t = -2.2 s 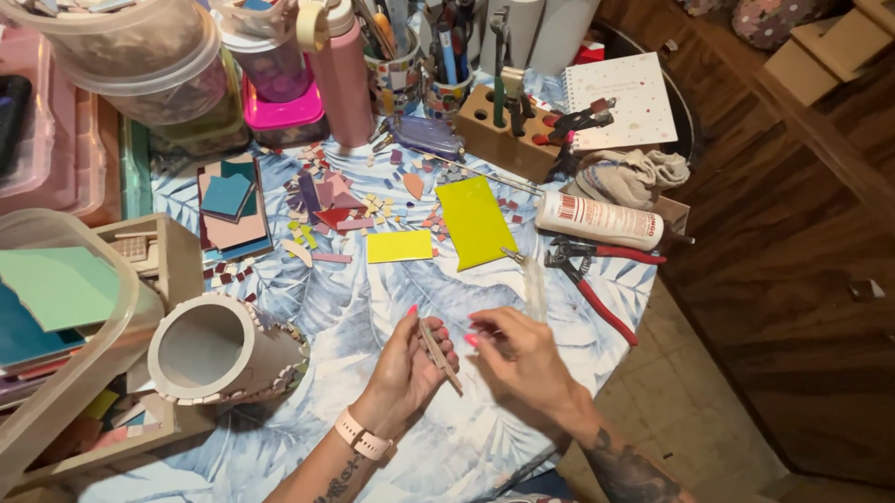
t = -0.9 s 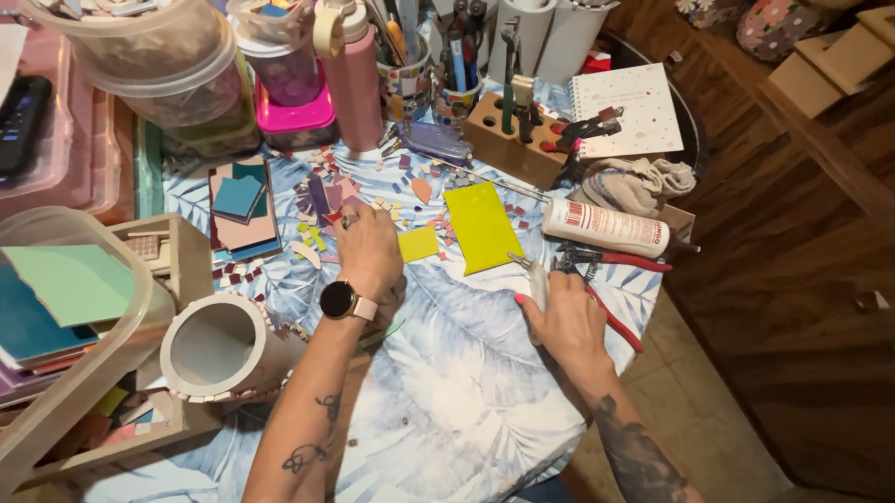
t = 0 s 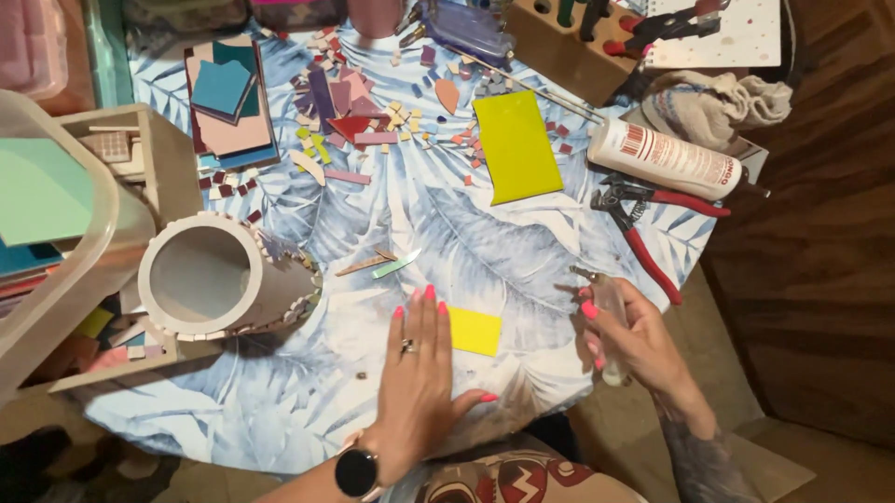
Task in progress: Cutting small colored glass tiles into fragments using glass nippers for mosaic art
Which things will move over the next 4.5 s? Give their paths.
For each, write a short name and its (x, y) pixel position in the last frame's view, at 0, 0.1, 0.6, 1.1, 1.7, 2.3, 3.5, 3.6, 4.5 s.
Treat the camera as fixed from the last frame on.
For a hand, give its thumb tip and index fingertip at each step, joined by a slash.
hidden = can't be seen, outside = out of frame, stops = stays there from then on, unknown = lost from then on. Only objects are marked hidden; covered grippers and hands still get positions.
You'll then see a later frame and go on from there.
small yellow glass tile: (468, 331) (476, 334) (463, 328) (484, 359) (477, 345) (465, 336) (463, 341) stops
clear-handled glass cutter: (607, 321) (604, 321) (550, 332) (528, 369) (520, 333) (533, 319) (524, 342) (524, 342) (512, 343)
left hand: (493, 394)/(441, 304) (510, 397)/(456, 306) (507, 439)/(490, 342) (477, 374)/(412, 294) (628, 499)/(663, 471) (462, 393)/(425, 318) (456, 402)/(427, 315) (452, 402)/(428, 316) (450, 401)/(420, 319)
right hand: (590, 312)/(584, 295) (587, 313)/(578, 297) (527, 341)/(554, 352) (510, 382)/(515, 368) (508, 350)/(503, 342) (550, 336)/(548, 326) (541, 364)/(560, 356) (540, 363)/(563, 356) (524, 364)/(549, 353)

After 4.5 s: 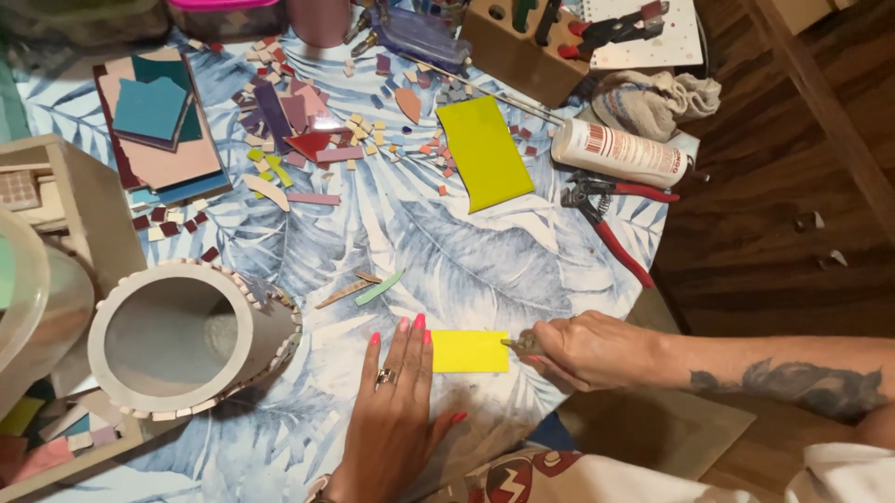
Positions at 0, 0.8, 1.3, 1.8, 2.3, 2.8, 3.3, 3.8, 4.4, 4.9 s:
small yellow glass tile: (467, 351) (460, 354) (457, 355) (448, 358) (455, 363) (478, 361) (483, 355) (507, 382) (481, 348) (453, 252)
clear-handled glass cutter: (526, 344) (497, 347) (481, 347) (456, 350) (454, 358) (540, 351) (575, 313) (572, 327) stops
black-handled running pliers: (547, 20) (547, 20) (547, 20) (547, 20) (547, 20) (547, 20) (547, 20) (547, 20) outside (582, 298)
left hand: (468, 414)/(427, 335) (461, 418)/(421, 338) (460, 420)/(420, 338) (457, 421)/(418, 341) (458, 418)/(424, 341) (464, 388)/(441, 316) (465, 383)/(443, 349) (492, 375)/(484, 371) (421, 304)/(451, 328) (374, 218)/(423, 226)
right hand: (532, 362)/(553, 348) (509, 364)/(531, 350) (493, 366)/(511, 350) (468, 364)/(490, 351) (462, 361)/(474, 358) (555, 352)/(558, 333) (589, 292)/(590, 280) (536, 32)/outside outside (571, 307)/(562, 286)

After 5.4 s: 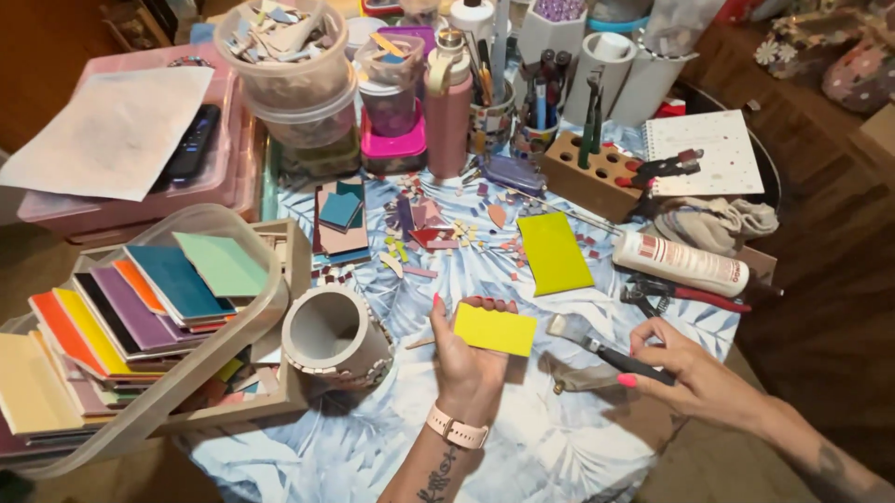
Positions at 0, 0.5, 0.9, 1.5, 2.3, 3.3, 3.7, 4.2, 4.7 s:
small yellow glass tile: (494, 330) (500, 338) (515, 347) (522, 351) stops
black-handled running pliers: (610, 355) (598, 361) (601, 366) (604, 369) (599, 368) stops
left hand: (439, 300)/(472, 307) (442, 304)/(480, 316) (470, 313)/(496, 320) (479, 315)/(505, 323) (453, 307)/(494, 326) (460, 309)/(497, 328) (463, 308)/(499, 329) stops

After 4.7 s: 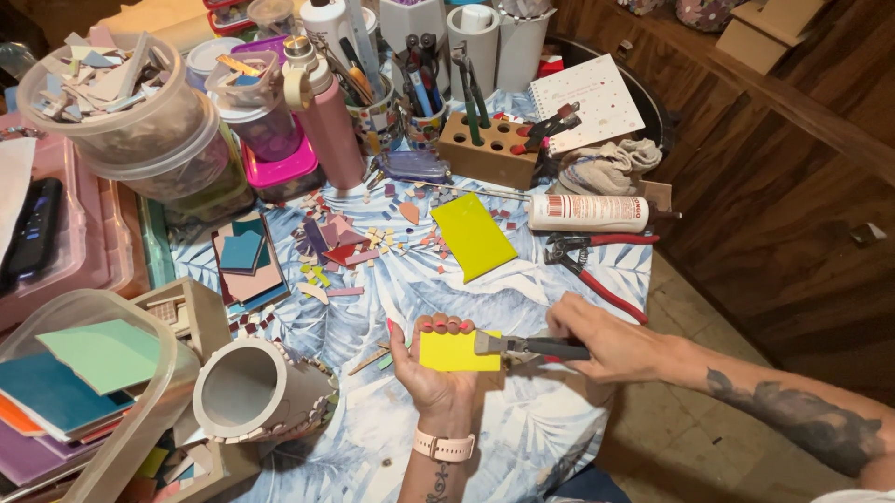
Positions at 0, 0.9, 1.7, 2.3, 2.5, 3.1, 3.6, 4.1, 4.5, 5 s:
small yellow glass tile: (459, 351) (466, 350) (443, 341) (403, 326) (433, 346) (449, 360) (450, 357) stops
black-handled running pliers: (533, 345) (539, 348) (523, 357) (515, 354) (525, 340) (516, 352) (518, 351) (519, 351) stops
left hand: (391, 321)/(427, 334) (392, 321)/(437, 328) (450, 349)/(461, 342) (407, 336)/(402, 343) (416, 340)/(433, 334) (436, 343)/(438, 356) (439, 338)/(436, 356) (440, 340)/(443, 352) (441, 341)/(447, 351) (442, 338)/(449, 347)
right hand: (556, 359)/(557, 338) (575, 369)/(575, 368) (543, 371)/(560, 384) (542, 372)/(536, 383) (550, 360)/(567, 359) (541, 365)/(562, 361) (543, 364)/(562, 360) (544, 362)/(559, 363) (552, 355)/(546, 360) (557, 354)/(542, 358)

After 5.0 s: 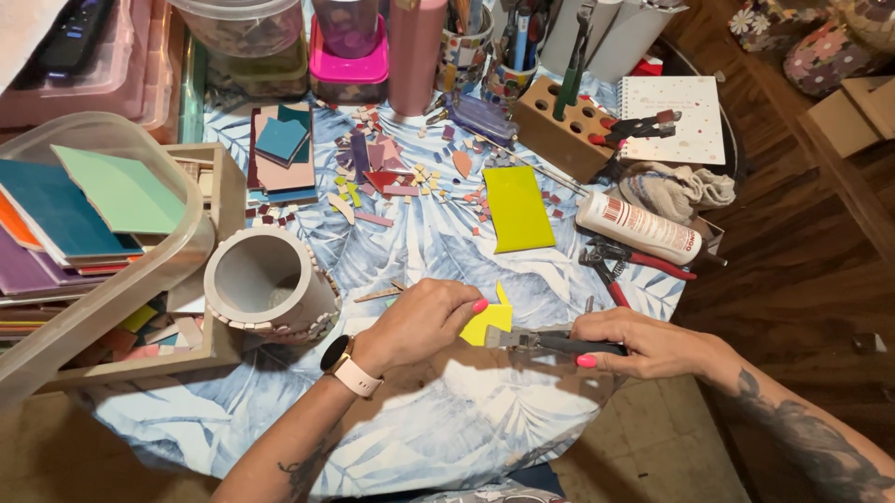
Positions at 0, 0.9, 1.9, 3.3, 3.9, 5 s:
small yellow glass tile: (485, 324) (485, 323) (487, 315) (89, 147) (148, 189) (151, 180)
black-handled running pliers: (552, 342) (548, 339) (546, 332) (577, 292) (591, 306) (631, 302)
narrow yellow glass strip: hidden hidden hidden (480, 319) (480, 319) (449, 302)
left hand: (479, 304)/(481, 314) (479, 301)/(483, 310) (481, 292)/(473, 307) (132, 164)/(47, 84) (132, 184)/(95, 191) (490, 326)/(495, 323)
right hand: (585, 357)/(566, 356) (575, 355)/(575, 333) (580, 350)/(575, 320) (594, 337)/(587, 340) (599, 341)/(588, 336) (637, 344)/(621, 341)

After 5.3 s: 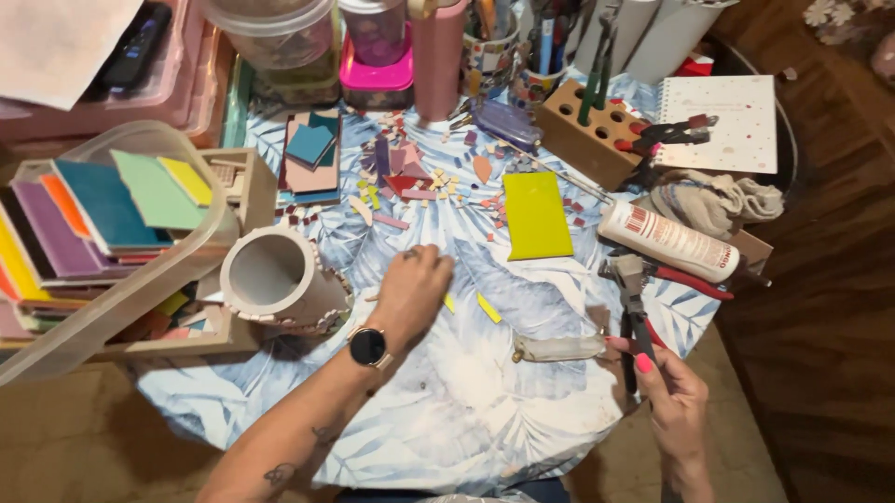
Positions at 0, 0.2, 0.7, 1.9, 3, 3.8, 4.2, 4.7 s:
large lime-green glass tile: (537, 215) (537, 215) (537, 215) (471, 263) (464, 270) (483, 258) (477, 266) (475, 267)
black-handled running pliers: (636, 312) (643, 308) (677, 296) (562, 365) (545, 363) (543, 350) stops
narrow yellow glass strip: (449, 302) (442, 290) (424, 262) hidden hidden hidden hidden hidden
left hand: (440, 276)/(446, 270) (471, 307)/(482, 283) (521, 247)/(501, 228) (446, 283)/(443, 277) (438, 292)/(438, 278) (401, 236)/(474, 201) (398, 245)/(464, 205) (400, 252)/(460, 214)
right hand: (640, 357)/(622, 344) (647, 346)/(634, 343) (663, 327)/(671, 341) (591, 396)/(599, 414) (566, 391)/(573, 402) (556, 383)/(566, 354) (569, 385)/(571, 370) (569, 383)/(571, 377)

